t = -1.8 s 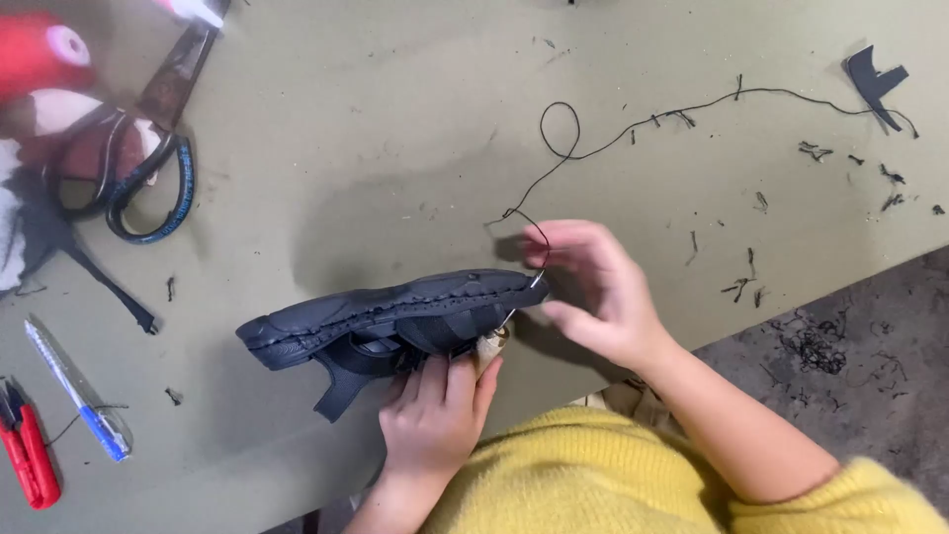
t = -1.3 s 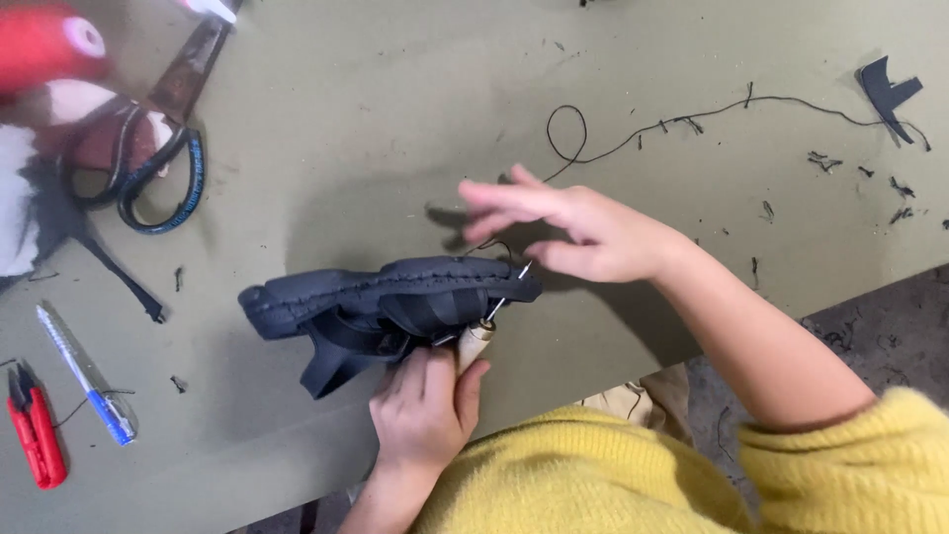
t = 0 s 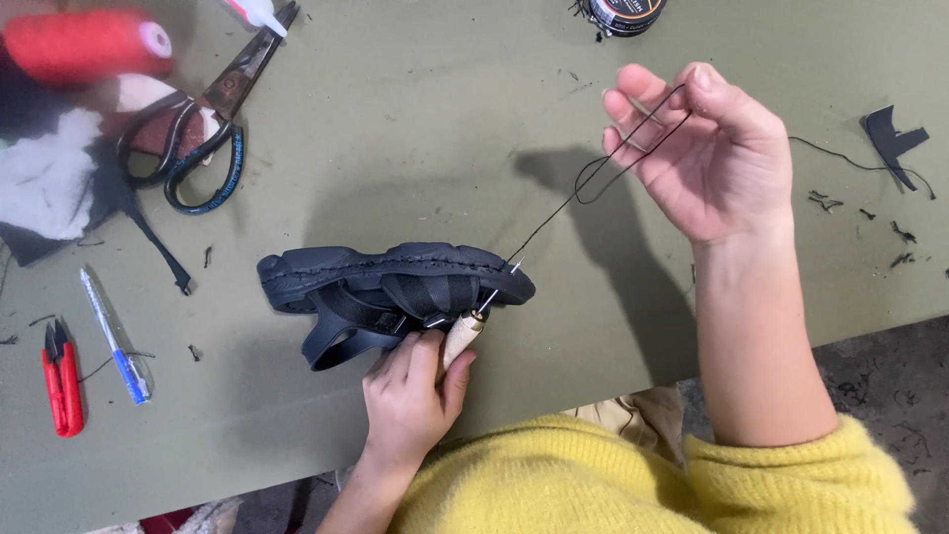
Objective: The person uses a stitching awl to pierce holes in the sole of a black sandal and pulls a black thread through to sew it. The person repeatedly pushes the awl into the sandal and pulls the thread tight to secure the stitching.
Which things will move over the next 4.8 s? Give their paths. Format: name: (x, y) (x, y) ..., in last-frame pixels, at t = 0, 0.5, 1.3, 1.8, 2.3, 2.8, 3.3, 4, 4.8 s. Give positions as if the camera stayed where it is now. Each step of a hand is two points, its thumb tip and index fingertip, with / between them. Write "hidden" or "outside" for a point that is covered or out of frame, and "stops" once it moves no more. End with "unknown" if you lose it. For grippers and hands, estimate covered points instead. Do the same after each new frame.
black sandal: (393, 291) (392, 288) (393, 288) (393, 289) (393, 289) (393, 289) (389, 236) (376, 207) (380, 213)
wooden-handled stitching awl: (464, 331) (466, 329) (465, 329) (466, 328) (467, 329) (466, 329) (456, 254) (445, 211) (447, 221)
long black thread: (675, 96) (670, 147) (652, 153) (654, 154) (652, 153) (655, 151) (709, 143) (728, 137) (731, 132)
left hand: (465, 352)/(442, 343) (467, 350)/(440, 345) (467, 350)/(439, 346) (466, 350)/(440, 345) (467, 351)/(441, 346) (466, 350)/(442, 343) (461, 283)/(433, 275) (442, 237)/(441, 269) (463, 256)/(427, 272)
right hand: (690, 82)/(692, 92) (560, 161)/(582, 171) (549, 225)/(511, 214) (532, 247)/(514, 209) (530, 258)/(519, 191) (529, 258)/(527, 180) (525, 166)/(517, 177) (489, 98)/(486, 160) (493, 98)/(495, 161)

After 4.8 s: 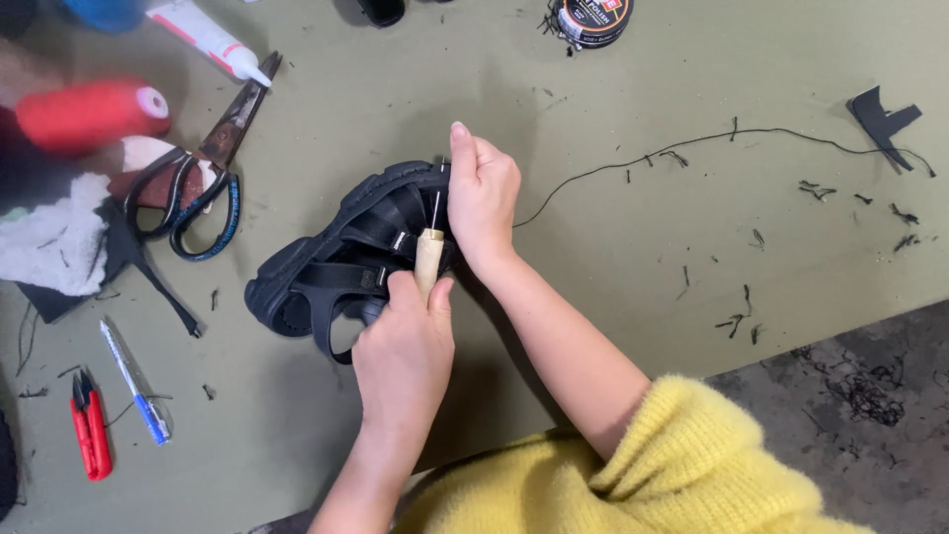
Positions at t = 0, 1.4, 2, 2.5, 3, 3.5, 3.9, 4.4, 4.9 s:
black sandal: (363, 249) (360, 254) (357, 246) (357, 253) (365, 258) (364, 257) (363, 263) (365, 272) (367, 276)
wooden-handled stitching awl: (429, 251) (426, 260) (433, 296) (428, 303) (430, 305) (422, 306) (414, 327) (395, 345) (448, 342)
long black thread: (697, 139) (700, 141) (689, 173) (682, 173) (697, 168) (699, 169) stops
left hand: (447, 283)/(414, 301) (443, 292)/(413, 311) (434, 330)/(451, 350) (432, 333)/(437, 362) (434, 338)/(441, 365) (426, 335)/(446, 356) (394, 347)/(426, 386) (405, 387)/(393, 390) (425, 369)/(473, 395)
right hand: (461, 129)/(470, 188) (459, 128)/(467, 189) (466, 120)/(481, 170) (461, 127)/(480, 175) (463, 133)/(453, 175) (443, 160)/(452, 175) (443, 155)/(454, 176) (442, 156)/(443, 175) (443, 161)/(448, 184)

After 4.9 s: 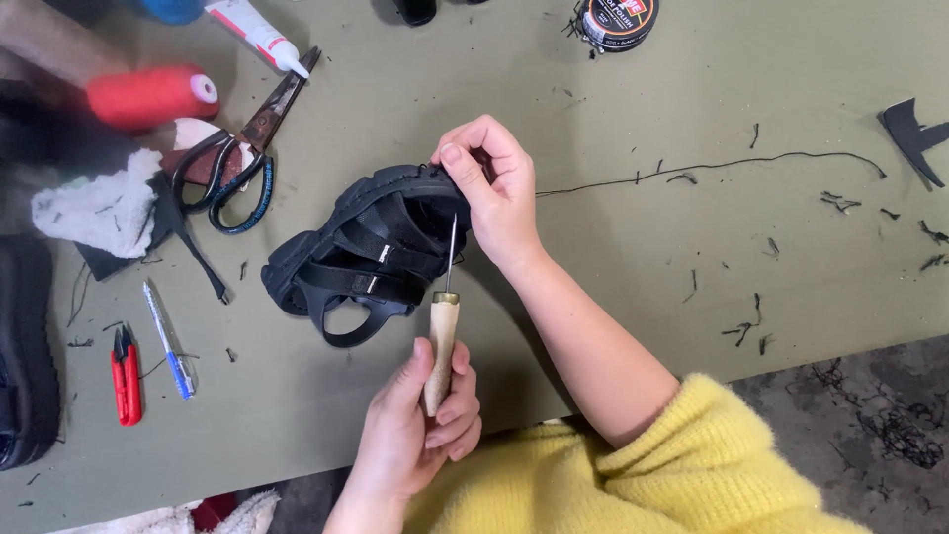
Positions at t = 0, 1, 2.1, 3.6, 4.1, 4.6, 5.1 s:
black sandal: (371, 249) (387, 236) (399, 244) (398, 225) stops
wooden-handled stitching awl: (443, 319) (288, 196) (335, 204) (349, 136) (352, 135) (346, 134) (344, 135)
long black thread: (697, 166) (681, 167) (581, 187) (667, 47) (765, 85) (781, 86) (677, 137)
left hand: (419, 341)/(463, 371) (319, 215)/(316, 207) (351, 219)/(333, 239) (359, 157)/(338, 196) stops
right hand: (447, 146)/(452, 169) (439, 148)/(443, 169) (612, 59)/(593, 63) (739, 19)/(740, 22) (931, 18)/outside outside (766, 56)/(747, 44)

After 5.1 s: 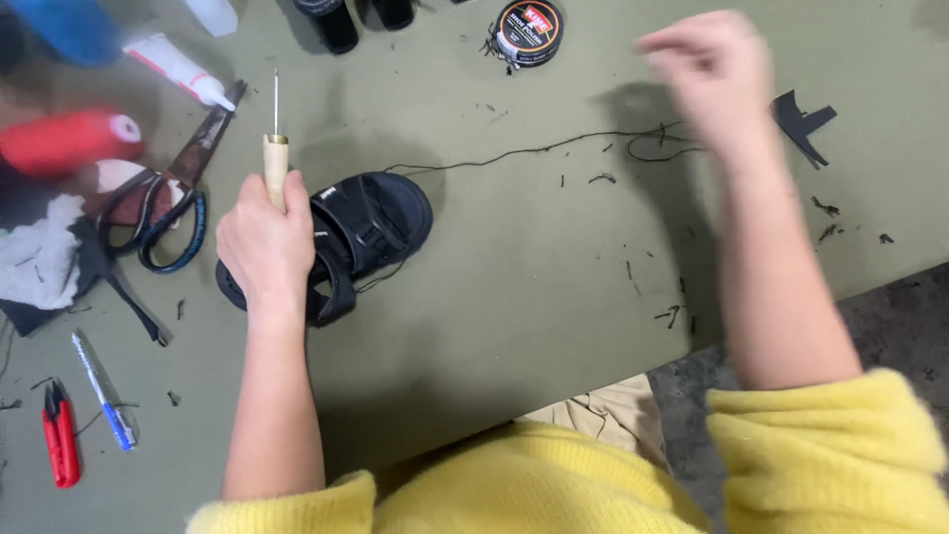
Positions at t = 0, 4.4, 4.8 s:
black sandal: (344, 237) (336, 278) (334, 286)
wooden-handled stitching awl: (276, 157) (283, 245) (284, 266)
left hand: (290, 177)/(275, 217) (295, 258)/(282, 268) (297, 283)/(280, 267)
right hand: (657, 57)/(639, 48) (884, 28)/(866, 25) (387, 305)/(363, 215)

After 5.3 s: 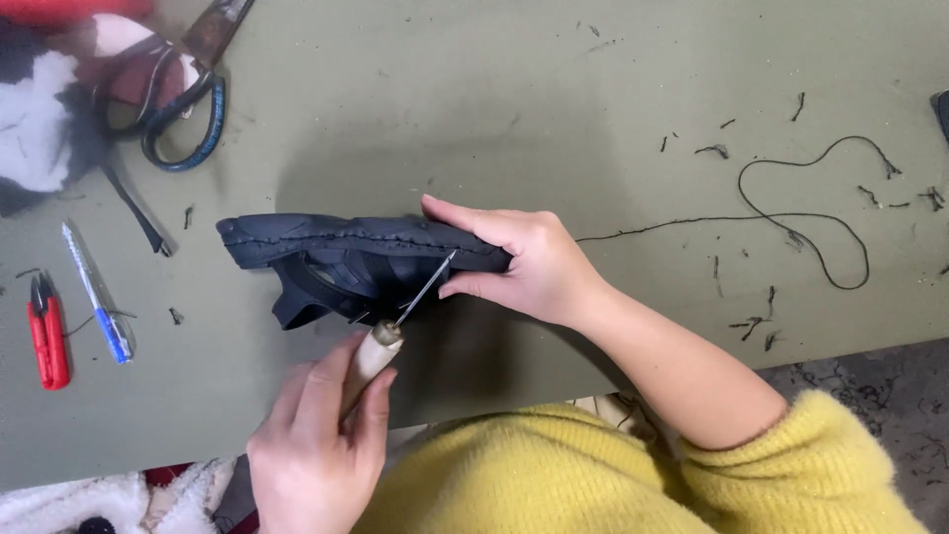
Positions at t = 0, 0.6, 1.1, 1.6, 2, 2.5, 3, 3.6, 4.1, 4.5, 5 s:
wooden-handled stitching awl: (380, 344) (390, 346) (397, 344) (406, 324) (401, 330) (402, 319) (413, 316) (432, 321) (374, 355) (274, 248) (281, 224)
left hand: (381, 374)/(357, 343) (400, 373)/(365, 342) (404, 374)/(372, 321) (404, 352)/(379, 303) (399, 359)/(374, 314) (402, 348)/(404, 316) (410, 340)/(426, 314) (419, 336)/(460, 323) (374, 391)/(346, 340) (285, 277)/(271, 264) (302, 244)/(279, 229)
right hand: (441, 293)/(429, 203) (442, 297)/(433, 207) (443, 294)/(434, 208) (448, 279)/(441, 196) (442, 284)/(435, 200) (441, 276)/(433, 197) (442, 273)/(433, 197) (446, 269)/(432, 198) (441, 269)/(436, 196) (449, 275)/(435, 202) (497, 233)/(495, 218)

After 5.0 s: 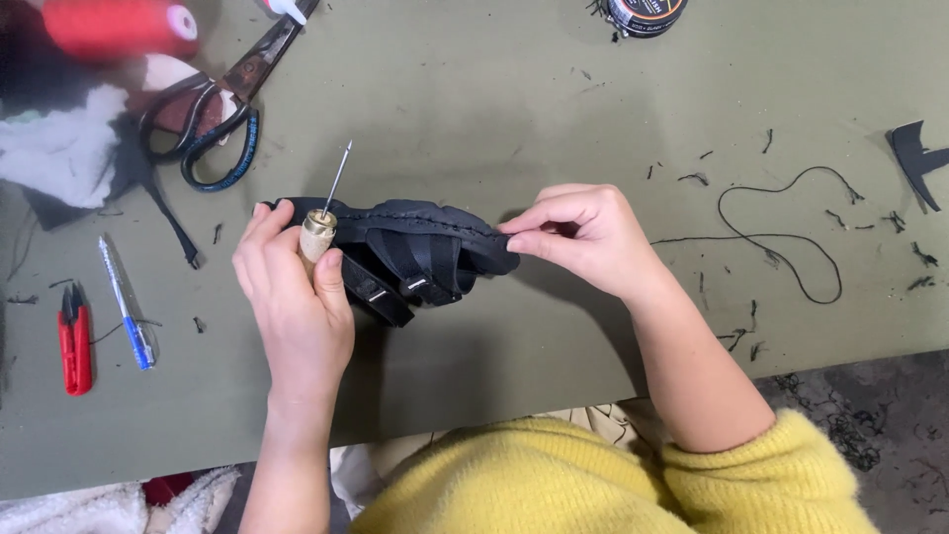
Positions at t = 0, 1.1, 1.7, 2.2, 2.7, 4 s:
black sandal: (393, 252) (393, 234) (381, 234) (382, 244) (378, 243) (376, 233)
wooden-handled stitching awl: (316, 233) (319, 306) (424, 288) (418, 287) (411, 303) (233, 311)
left hand: (335, 250)/(312, 238) (385, 276)/(359, 273) (426, 268)/(426, 263) (431, 307)/(440, 309) (402, 339)/(418, 289) (268, 319)/(286, 310)
right hand: (505, 244)/(503, 231) (475, 251)/(476, 217) (452, 280)/(463, 246) (466, 264)/(469, 232) (455, 260)/(471, 242) (465, 237)/(472, 212)

